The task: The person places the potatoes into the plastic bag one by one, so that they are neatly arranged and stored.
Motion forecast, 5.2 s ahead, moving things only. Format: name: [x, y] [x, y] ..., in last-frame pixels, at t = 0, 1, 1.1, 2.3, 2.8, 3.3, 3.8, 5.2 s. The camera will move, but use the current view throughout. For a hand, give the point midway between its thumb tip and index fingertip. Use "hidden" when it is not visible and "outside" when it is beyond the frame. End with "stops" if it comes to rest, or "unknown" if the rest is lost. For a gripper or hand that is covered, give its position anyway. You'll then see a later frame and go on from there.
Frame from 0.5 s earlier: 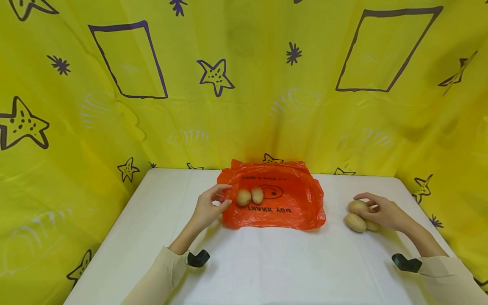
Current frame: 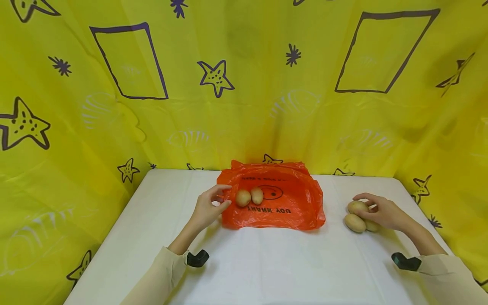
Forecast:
yellow-brown potato: [358, 208] [357, 206] [357, 206] [359, 207] [358, 208] [352, 209] [347, 210] [313, 208]
right hand: [359, 208] [358, 207] [357, 207] [360, 209] [359, 210] [354, 212] [348, 212] [316, 211]

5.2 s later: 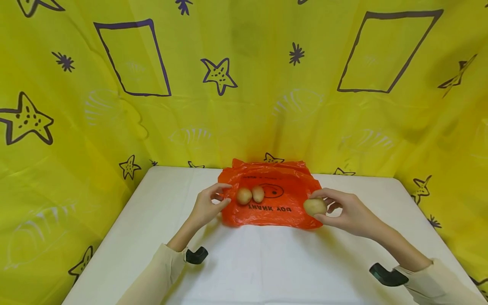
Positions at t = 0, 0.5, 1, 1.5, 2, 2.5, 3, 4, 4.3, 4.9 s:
yellow-brown potato: [315, 207] [305, 204] [294, 201] [285, 200] [278, 198] [275, 197] [273, 195] stops
right hand: [318, 210] [307, 207] [296, 203] [287, 203] [279, 200] [275, 198] [273, 196] [275, 192] stops

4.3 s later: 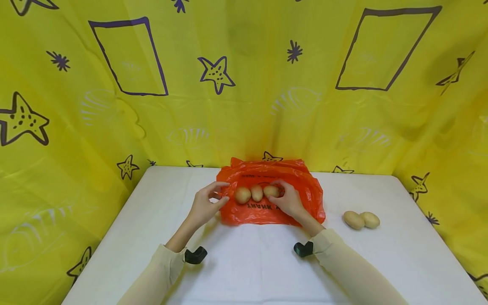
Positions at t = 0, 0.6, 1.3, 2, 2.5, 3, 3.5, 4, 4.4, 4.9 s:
right hand: [273, 191] [273, 190] [272, 191] [273, 193] [270, 197] [269, 198] [268, 200] [269, 202] [277, 204] [289, 206]

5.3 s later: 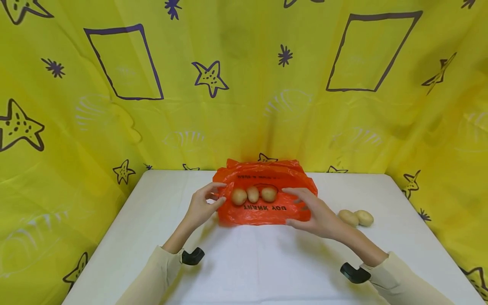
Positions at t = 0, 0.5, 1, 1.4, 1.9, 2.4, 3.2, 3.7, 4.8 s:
right hand: [289, 207] [308, 203] [329, 201] [344, 203] [361, 205] [370, 208] [367, 217] stops

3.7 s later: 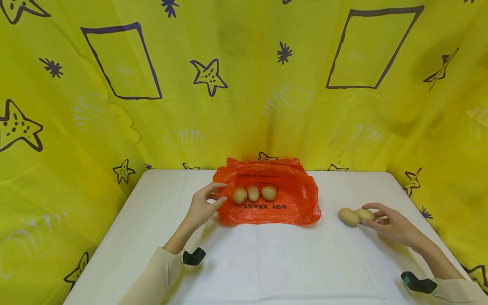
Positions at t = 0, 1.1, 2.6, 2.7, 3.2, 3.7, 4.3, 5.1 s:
pale yellow potato: [364, 216] [364, 216] [365, 213] [366, 213] [369, 209] [370, 207] [361, 205] [334, 199]
right hand: [368, 217] [367, 217] [367, 215] [368, 214] [372, 211] [375, 208] [366, 206] [337, 201]

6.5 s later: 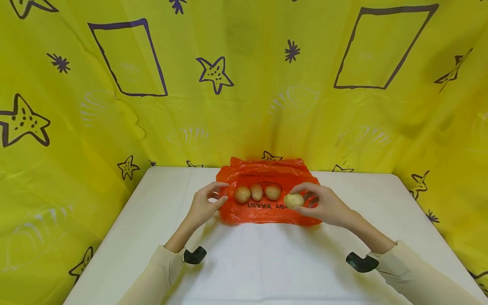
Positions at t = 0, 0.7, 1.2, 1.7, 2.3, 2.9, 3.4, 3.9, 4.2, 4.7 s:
pale yellow potato: [294, 201] [274, 201] [263, 203] [256, 206] stops
right hand: [297, 204] [275, 203] [265, 205] [257, 208] [255, 208] [254, 208] [254, 207] [256, 208] [258, 208] [262, 207]

